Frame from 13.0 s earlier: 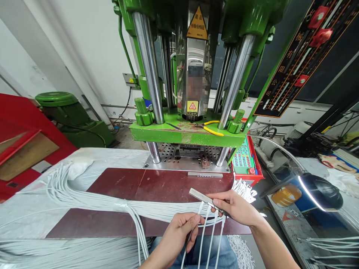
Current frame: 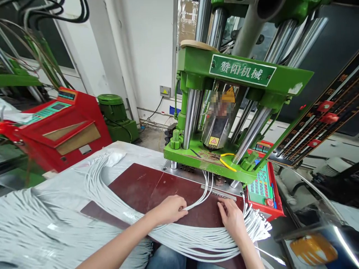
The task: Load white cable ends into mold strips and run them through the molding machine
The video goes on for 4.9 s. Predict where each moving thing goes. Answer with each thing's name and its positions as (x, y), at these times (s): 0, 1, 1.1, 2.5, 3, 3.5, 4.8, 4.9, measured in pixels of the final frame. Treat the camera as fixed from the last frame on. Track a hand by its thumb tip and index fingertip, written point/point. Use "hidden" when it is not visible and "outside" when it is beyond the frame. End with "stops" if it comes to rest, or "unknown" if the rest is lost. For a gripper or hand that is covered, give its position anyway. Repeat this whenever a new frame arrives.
metal mold strip: (223, 196) (206, 190) (206, 189) (215, 192) (215, 192) (215, 192) (209, 188) (215, 191)
bunch of four white cables: (201, 198) (172, 177) stops
bunch of four white cables: hidden hidden hidden (198, 226) (240, 256) (240, 263) (214, 257) (215, 258)
left hand: (186, 210)/(181, 214) (170, 232)/(173, 224) (169, 235)/(172, 229) (204, 230)/(195, 234) unknown
right hand: (220, 203)/(217, 200) (213, 193)/(213, 189) (213, 194)/(212, 189) (206, 254)/(203, 230) (245, 224)/(226, 229) (241, 235)/(222, 248) (215, 195)/(215, 192) (218, 200)/(218, 195)

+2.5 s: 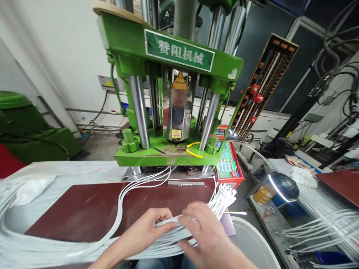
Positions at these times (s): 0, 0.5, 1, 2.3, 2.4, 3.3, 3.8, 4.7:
metal mold strip: (186, 183) (186, 183) (186, 183) (181, 181) (186, 182) (193, 199) (194, 198) (195, 203)
bunch of four white cables: (171, 221) (212, 227) (214, 231) (192, 239) (193, 240) (191, 243) (195, 233) (193, 242)
right hand: (181, 243)/(175, 223) (213, 199)/(199, 211) (211, 210)/(198, 228) (187, 185)/(188, 182) (190, 189)/(190, 184) (197, 201)/(190, 195) (198, 200)/(191, 196) (197, 203)/(189, 200)

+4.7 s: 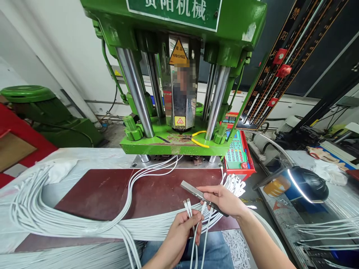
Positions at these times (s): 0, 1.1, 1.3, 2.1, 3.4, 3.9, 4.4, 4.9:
metal mold strip: (200, 195) (200, 194) (200, 195) (203, 194) (190, 187) (184, 186) stops
bunch of four white cables: (146, 171) (146, 171) (146, 171) (146, 171) (146, 171) (144, 172) (152, 176) (182, 178)
bunch of four white cables: (197, 233) (200, 235) (200, 235) (201, 238) (195, 213) (188, 199) (187, 190) (187, 193)
left hand: (203, 211)/(202, 221) (200, 213)/(198, 224) (201, 213)/(197, 225) (193, 210)/(192, 219) (178, 194)/(176, 189) (174, 165)/(172, 162) (183, 163)/(181, 160) (194, 154)/(194, 160)
right hand: (202, 195)/(194, 190) (205, 195)/(197, 190) (204, 197)/(196, 190) (208, 195)/(200, 189) (196, 189)/(190, 186) (190, 186)/(187, 185) (191, 176)/(194, 184) (190, 177)/(194, 185)

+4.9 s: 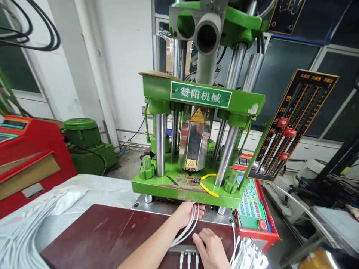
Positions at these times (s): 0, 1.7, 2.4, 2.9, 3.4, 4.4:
metal mold strip: hidden (186, 201) (190, 268) outside outside outside
metal mold strip: (186, 249) (193, 246) stops
bunch of four white cables: (185, 233) (191, 241) outside outside outside outside
left hand: (201, 199)/(202, 207) (201, 240)/(208, 247) (182, 247)/(187, 258) (184, 255)/(188, 267) outside outside
right hand: (195, 234)/(198, 249) (207, 186)/(202, 193) outside/(216, 264) outside/(218, 262) outside outside

